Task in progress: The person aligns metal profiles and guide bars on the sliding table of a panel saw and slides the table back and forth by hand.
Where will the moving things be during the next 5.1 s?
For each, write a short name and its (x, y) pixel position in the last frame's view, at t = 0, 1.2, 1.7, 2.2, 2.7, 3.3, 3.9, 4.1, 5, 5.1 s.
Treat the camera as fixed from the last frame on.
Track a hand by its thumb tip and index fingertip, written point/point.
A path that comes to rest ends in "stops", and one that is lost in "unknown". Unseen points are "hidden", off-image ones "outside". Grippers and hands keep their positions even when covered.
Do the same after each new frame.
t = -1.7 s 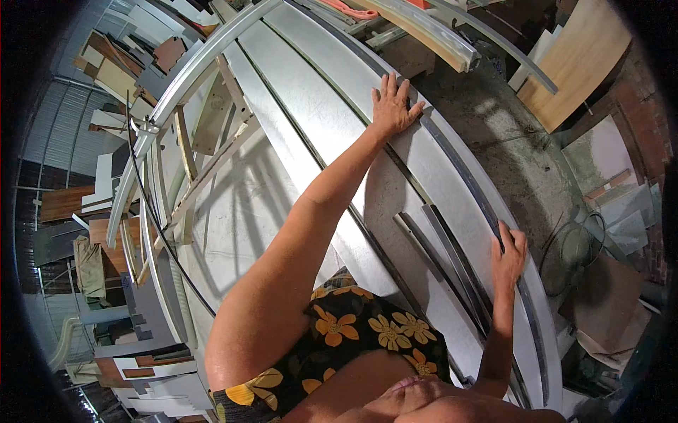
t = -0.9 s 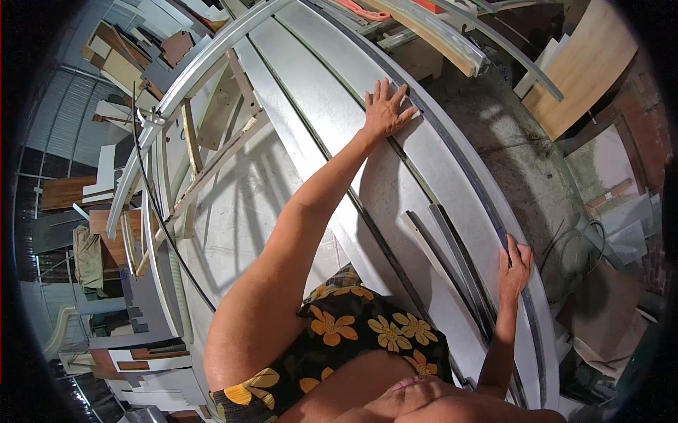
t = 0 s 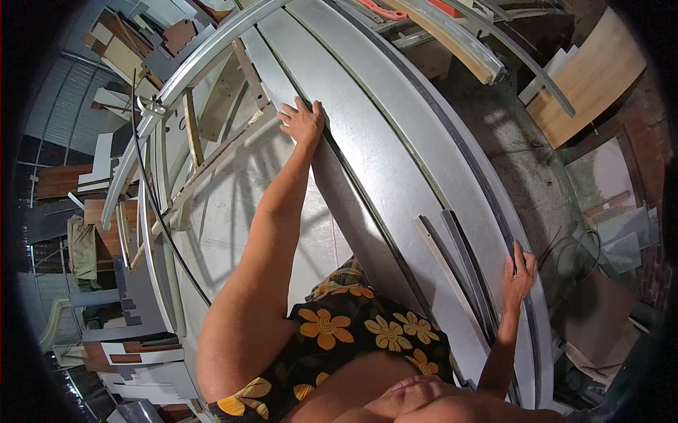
silver sliding saw table: (400, 196) (392, 182) (391, 185) (391, 186) (390, 180) (388, 173) (383, 166) (382, 164) (377, 152) (374, 150)
long dark gray strip: (466, 164) (462, 150) (461, 152) (463, 150) (463, 145) (460, 136) (454, 129) (452, 127) (445, 120) (440, 118)
left hand: (318, 104)/(294, 98) (316, 104)/(295, 98) (316, 104)/(295, 97) (315, 104)/(294, 97) (314, 102)/(294, 96) (310, 100)/(290, 94) (304, 94)/(285, 90) (303, 93)/(283, 88) (298, 88)/(279, 84) (294, 89)/(276, 85)
right hand: (510, 258)/(516, 243) (509, 256)/(515, 241) (508, 255)/(514, 240) (505, 246)/(511, 230) (504, 242)/(511, 225) (500, 228)/(506, 210) (493, 212)/(498, 194) (492, 209)/(496, 192) (489, 201)/(493, 185) (484, 200)/(487, 182)

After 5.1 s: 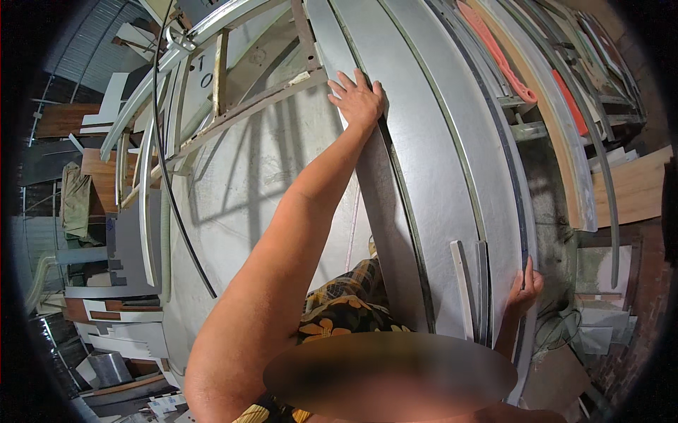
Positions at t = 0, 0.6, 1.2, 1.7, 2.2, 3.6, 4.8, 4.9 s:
silver sliding saw table: (447, 194) (440, 187) (430, 175) (426, 167) (426, 156) (415, 132) (416, 138) (408, 138)
long dark gray strip: (515, 178) (511, 172) (499, 159) (495, 146) (495, 140) (483, 116) (483, 134) (478, 135)
right hand: (521, 273)/(530, 259) (517, 264)/(526, 249) (512, 251)/(523, 237) (509, 238)/(519, 222) (509, 230)/(518, 215) (504, 200)/(513, 184) (492, 178)/(500, 163) (487, 172)/(495, 157)

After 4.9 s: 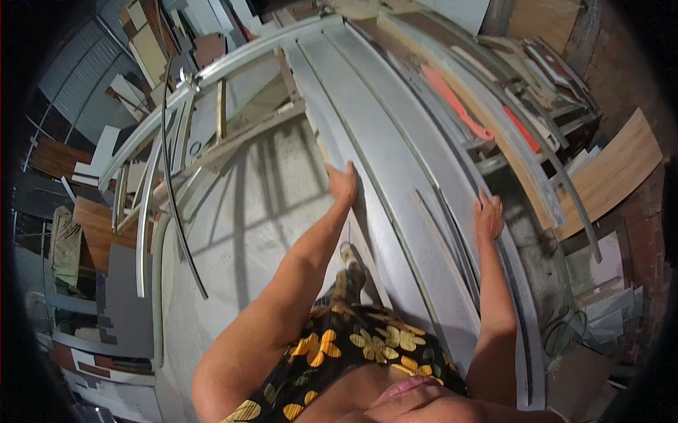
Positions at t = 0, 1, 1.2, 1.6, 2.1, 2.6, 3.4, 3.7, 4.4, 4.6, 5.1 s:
silver sliding saw table: (408, 182) (407, 196) (407, 189) (400, 186) (410, 198) (418, 195) (424, 192) (427, 190) (435, 190) (433, 180) (426, 172)
long dark gray strip: (466, 172) (469, 172) (468, 171) (469, 176) (489, 191) (496, 191) (500, 189) (500, 188) (500, 185) (498, 174) (492, 156)
left hand: (350, 161)/(324, 166) (345, 155)/(326, 162) (346, 154)/(327, 161) (344, 159)/(324, 160) (354, 164)/(334, 162) (366, 167)/(344, 162) (376, 171)/(353, 166) (377, 168)/(356, 164) (381, 166)/(363, 165) stops
right hand: (477, 202)/(482, 188) (474, 199)/(479, 184) (475, 199)/(481, 185) (475, 204)/(480, 190) (489, 209)/(493, 197) (498, 206)/(503, 194) (501, 211)/(507, 198) (501, 206)/(506, 194) (506, 204)/(509, 193) (505, 201)/(510, 188) (507, 198)/(512, 186)

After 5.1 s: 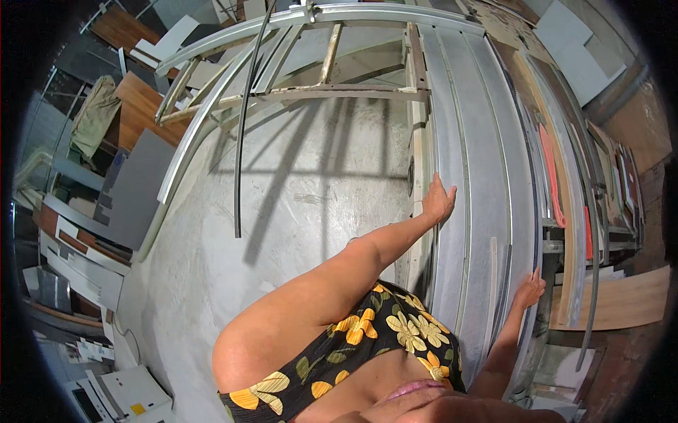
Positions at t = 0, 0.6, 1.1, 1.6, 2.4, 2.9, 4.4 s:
silver sliding saw table: (482, 217) (489, 209) (485, 220) (486, 227) (485, 221) (485, 207) (479, 194)
long dark gray strip: (537, 233) (538, 224) (541, 231) (540, 238) (537, 244) (539, 230) (532, 216)
left hand: (453, 189)/(433, 174) (449, 197)/(426, 180) (341, 252)/(337, 252) (317, 275)/(315, 274) (311, 247)/(308, 246) (336, 188)/(334, 187) (444, 137)/(423, 121)

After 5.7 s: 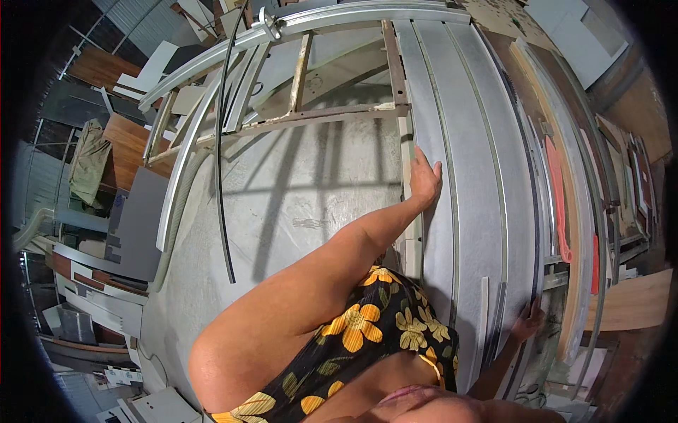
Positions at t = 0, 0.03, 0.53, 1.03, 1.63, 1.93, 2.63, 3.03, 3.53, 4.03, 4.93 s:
silver sliding saw table: (477, 217) (477, 217) (479, 210) (477, 202) (482, 202) (482, 189) (492, 186) stops
long dark gray strip: (535, 222) (535, 222) (536, 218) (534, 211) (533, 214) (527, 216) (529, 212) (527, 202) (527, 180) (529, 177) (525, 195)
left hand: (437, 165)/(414, 147) (437, 164)/(413, 146) (438, 155)/(414, 139) (434, 148)/(410, 132) (448, 146)/(440, 121) (514, 207)/(530, 190) (528, 224)/(532, 196) (528, 204)/(529, 176) (526, 184)/(526, 156) (526, 177)/(531, 153) unknown
right hand: (527, 306)/(537, 297) (527, 305)/(537, 295) (529, 297)/(539, 287) (529, 280)/(539, 271) (526, 278)/(539, 263) (522, 302)/(535, 289) (527, 302)/(534, 295) (524, 286)/(534, 274) (526, 263)/(536, 250) (529, 233)/(538, 220) (530, 334)/(543, 327)

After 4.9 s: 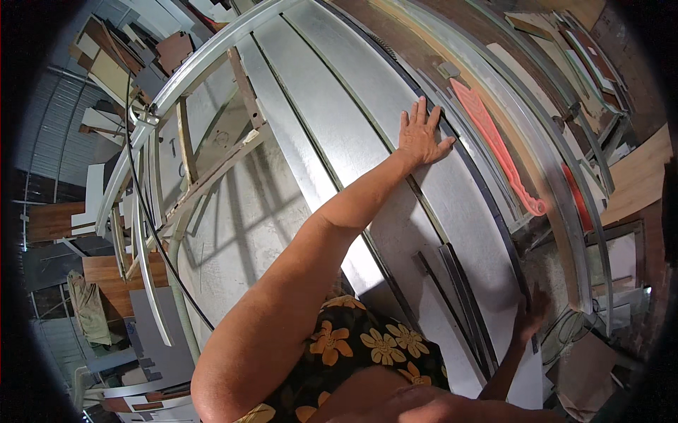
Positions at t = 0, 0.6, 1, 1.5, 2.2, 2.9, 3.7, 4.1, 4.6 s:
long dark gray strip: (456, 146) (450, 135) (458, 144) (461, 144) (435, 104) (421, 87) (410, 73) (409, 67) (401, 58)
right hand: (524, 298)/(537, 285) (524, 293)/(532, 282) (514, 260)/(521, 249) (491, 216)/(501, 204) (488, 198)/(490, 181) (463, 148)/(461, 131) (455, 129)/(452, 114) (457, 129)/(454, 114) (457, 123)/(456, 109)

